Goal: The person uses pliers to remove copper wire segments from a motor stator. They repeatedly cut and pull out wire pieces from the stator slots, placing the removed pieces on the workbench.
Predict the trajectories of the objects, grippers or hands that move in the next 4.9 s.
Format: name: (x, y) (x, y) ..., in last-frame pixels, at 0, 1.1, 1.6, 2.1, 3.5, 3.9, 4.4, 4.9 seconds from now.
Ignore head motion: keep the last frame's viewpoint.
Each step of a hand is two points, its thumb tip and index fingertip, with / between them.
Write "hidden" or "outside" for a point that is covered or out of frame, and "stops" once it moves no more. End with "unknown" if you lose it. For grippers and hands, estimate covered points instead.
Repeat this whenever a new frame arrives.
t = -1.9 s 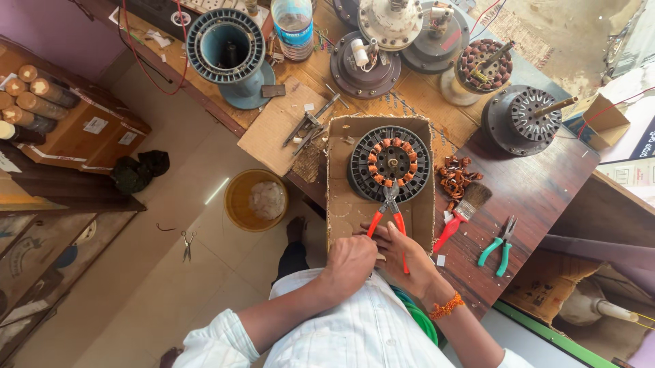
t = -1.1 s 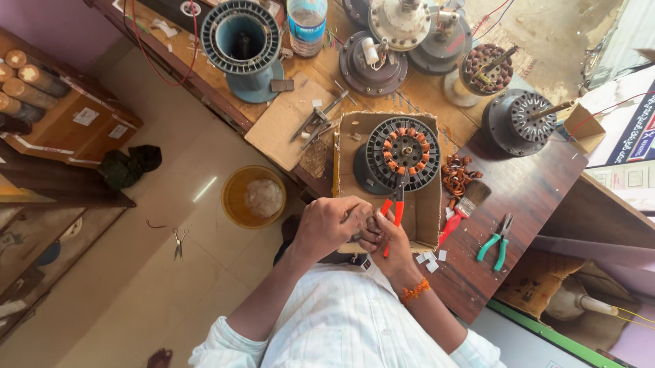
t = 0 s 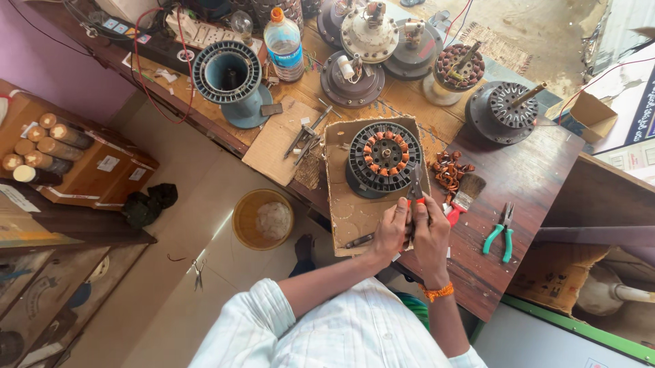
red-handled cutting pliers: (414, 195) (388, 200) (390, 205) (388, 202) (384, 210) (409, 202) (396, 207) (392, 207)
stator with copper coils and shaft: (386, 152) (382, 167) (384, 168) (383, 164) (383, 164) (383, 164) (381, 163) (389, 171)
left hand: (402, 201)/(408, 223) (393, 143)/(397, 139) (381, 127)/(380, 125) (376, 241)/(369, 252) (376, 225)/(385, 233) (393, 205)/(388, 229) (365, 136)/(361, 134) (399, 148)/(403, 145)
right hand: (421, 205)/(417, 194) (411, 209)/(409, 187) (411, 212)/(402, 200) (404, 214)/(402, 202) (386, 219)/(389, 211) (409, 213)/(411, 200) (414, 217)/(410, 205) (407, 211)/(404, 205)

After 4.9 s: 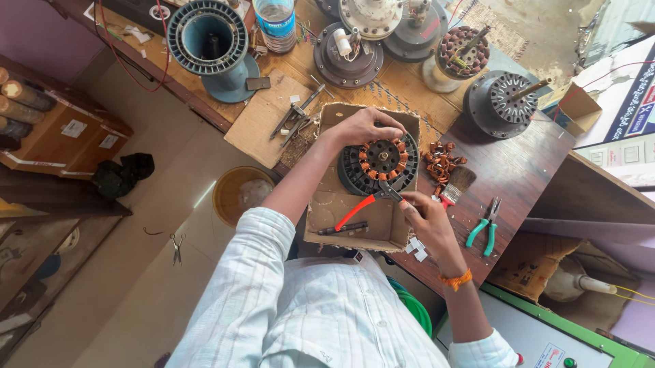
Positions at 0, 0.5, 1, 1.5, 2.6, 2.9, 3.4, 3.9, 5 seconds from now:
red-handled cutting pliers: (385, 197) (376, 195) (381, 198) (369, 203) (403, 207) (421, 203) (412, 197) (392, 192) (392, 186)
left hand: (397, 135)/(401, 131) (397, 120)/(393, 117) (354, 221)/(346, 230) (365, 234)/(351, 241) (373, 219)/(384, 223) (401, 205)/(403, 227) (382, 199)/(378, 219) (385, 125)/(385, 111) (350, 129)/(348, 130)
right hand: (400, 204)/(398, 196) (393, 203)/(389, 200) (400, 214)/(393, 197) (375, 214)/(349, 223) (404, 212)/(398, 209) (428, 208)/(417, 203) (433, 221)/(429, 202) (415, 207)/(411, 189) (420, 201)/(403, 186)

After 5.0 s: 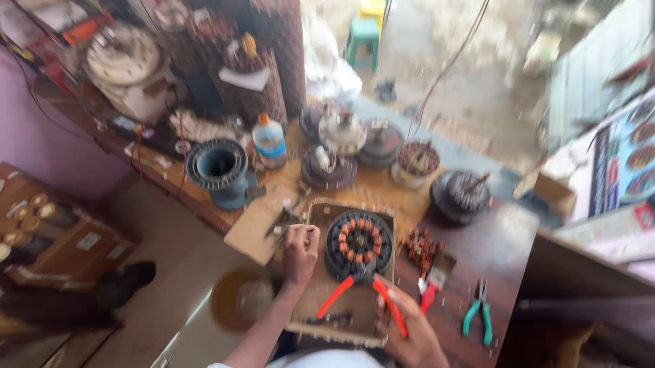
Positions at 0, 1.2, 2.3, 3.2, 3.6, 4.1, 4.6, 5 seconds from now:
red-handled cutting pliers: (363, 283) (326, 311) (329, 325) (449, 326) (439, 320) (439, 320) (447, 342) (447, 344)
stator with copper coils and shaft: (359, 241) (359, 241) (339, 273) (359, 248) (339, 236) (356, 241) (362, 254) (360, 259)
left hand: (321, 234)/(321, 234) (260, 271)/(266, 271) (322, 274)/(321, 247) (370, 287)/(382, 227) (350, 276)/(344, 204) (316, 260)/(315, 227) (350, 258)/(355, 246) (371, 259)/(368, 256)
right hand: (391, 297)/(377, 284) (327, 319)/(304, 314) (313, 348)/(318, 323) (450, 330)/(462, 326) (416, 308)/(410, 301) (371, 225)/(367, 227) (448, 315)/(449, 310) (440, 354)/(465, 341)

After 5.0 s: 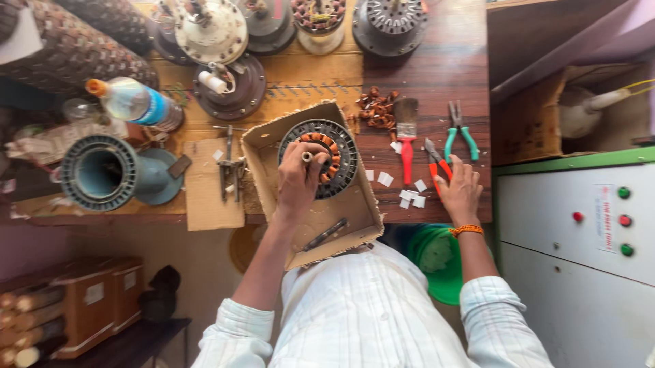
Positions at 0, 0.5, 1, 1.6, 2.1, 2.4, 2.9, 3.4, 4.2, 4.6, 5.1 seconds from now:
red-handled cutting pliers: (438, 165) (443, 168) (403, 165) (379, 164) (366, 171) (360, 162) (365, 172) (347, 170) (355, 99) (358, 146) (358, 121)
stator with copper coils and shaft: (317, 157) (311, 159) (314, 157) (292, 141) (288, 147) (292, 144) (285, 147) (285, 147) (327, 163) (309, 207) (303, 182)
blue stand with slotted rim: (319, 162) (319, 162) (319, 157) (300, 148) (297, 149) (300, 145) (286, 152) (286, 152) (297, 167) (308, 208) (321, 185)
open cardboard tray box: (313, 186) (313, 186) (313, 186) (314, 177) (315, 173) (315, 169) (304, 172) stops
left hand: (327, 152)/(323, 151) (320, 156)/(321, 151) (291, 144)/(279, 134) (248, 127)/(247, 116) (245, 130)/(258, 128) (250, 131)/(258, 130) (309, 185)/(321, 187) (334, 173)/(349, 186) (317, 169)/(287, 142) (296, 213)/(288, 181) (285, 185)/(281, 157)
right hand: (435, 179)/(452, 156) (441, 172)/(448, 157) (410, 177)/(407, 158) (384, 176)/(376, 157) (373, 182)/(363, 163) (367, 176)/(357, 156) (375, 183)/(362, 167) (360, 182)/(347, 165) (345, 146)/(337, 131) (353, 178)/(342, 173) (352, 155)/(348, 153)

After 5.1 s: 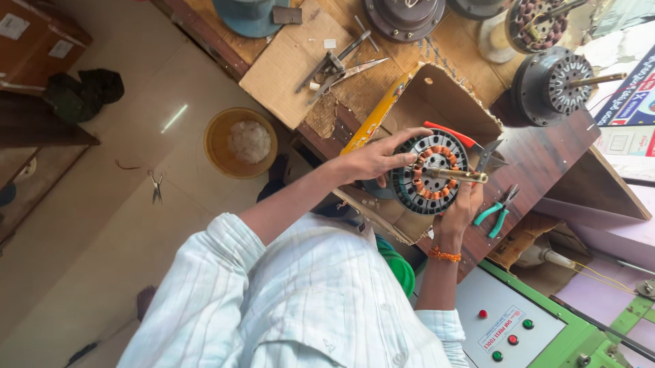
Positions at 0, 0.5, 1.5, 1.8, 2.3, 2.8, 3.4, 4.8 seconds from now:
red-handled cutting pliers: (476, 149) (498, 165) (479, 172) (473, 198) (424, 197) (427, 198) (437, 198) (434, 194)
stator with copper coils and shaft: (434, 172) (481, 197) (444, 154) (440, 152) (444, 150) (454, 152) (455, 154) (450, 138)
blue stand with slotted rim: (404, 174) (437, 180) (407, 151) (419, 145) stops
left hand: (415, 160)/(425, 131) (374, 156)/(369, 128) (375, 145)/(371, 125) (410, 135)/(409, 134) (494, 116)/(475, 116) (504, 108)/(485, 115) (500, 112)/(476, 118) (389, 234)/(391, 232)
right hand: (470, 179)/(463, 172) (506, 201)/(499, 177) (473, 176)/(463, 169) (485, 222)/(469, 212) (446, 216)/(431, 229) (451, 217)/(432, 219) (459, 218)/(438, 214) (444, 217)/(443, 196)

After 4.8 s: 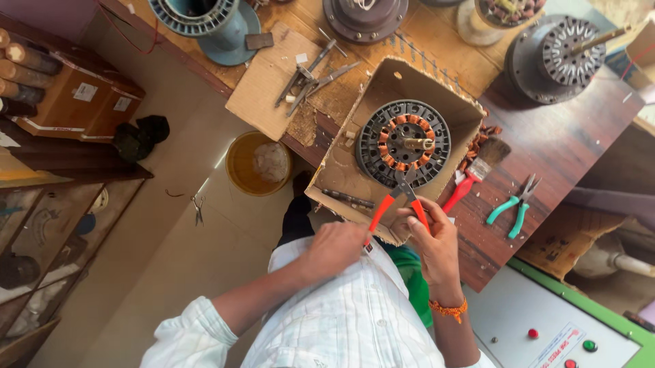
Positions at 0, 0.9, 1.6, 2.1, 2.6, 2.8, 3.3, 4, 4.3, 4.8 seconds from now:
red-handled cutting pliers: (401, 196) (380, 195) (399, 199) (412, 187) (409, 187) (402, 186) (400, 182) (378, 195) (376, 200) (388, 203)
left hand: (357, 242)/(360, 240) (323, 180)/(327, 175) (397, 216)/(397, 226) (379, 167)/(375, 169) (436, 109)/(437, 114) (448, 114)/(443, 116) (358, 187)/(348, 190) (365, 233)/(354, 239) (339, 190)/(344, 190) (351, 165)/(354, 164)
right hand: (410, 220)/(412, 198) (362, 210)/(359, 219) (404, 212)/(409, 200) (437, 212)/(438, 190) (434, 207)/(432, 187) (424, 206)/(426, 186) (432, 209)/(415, 192) (383, 213)/(355, 213) (366, 221)/(357, 219) (387, 215)/(375, 219)

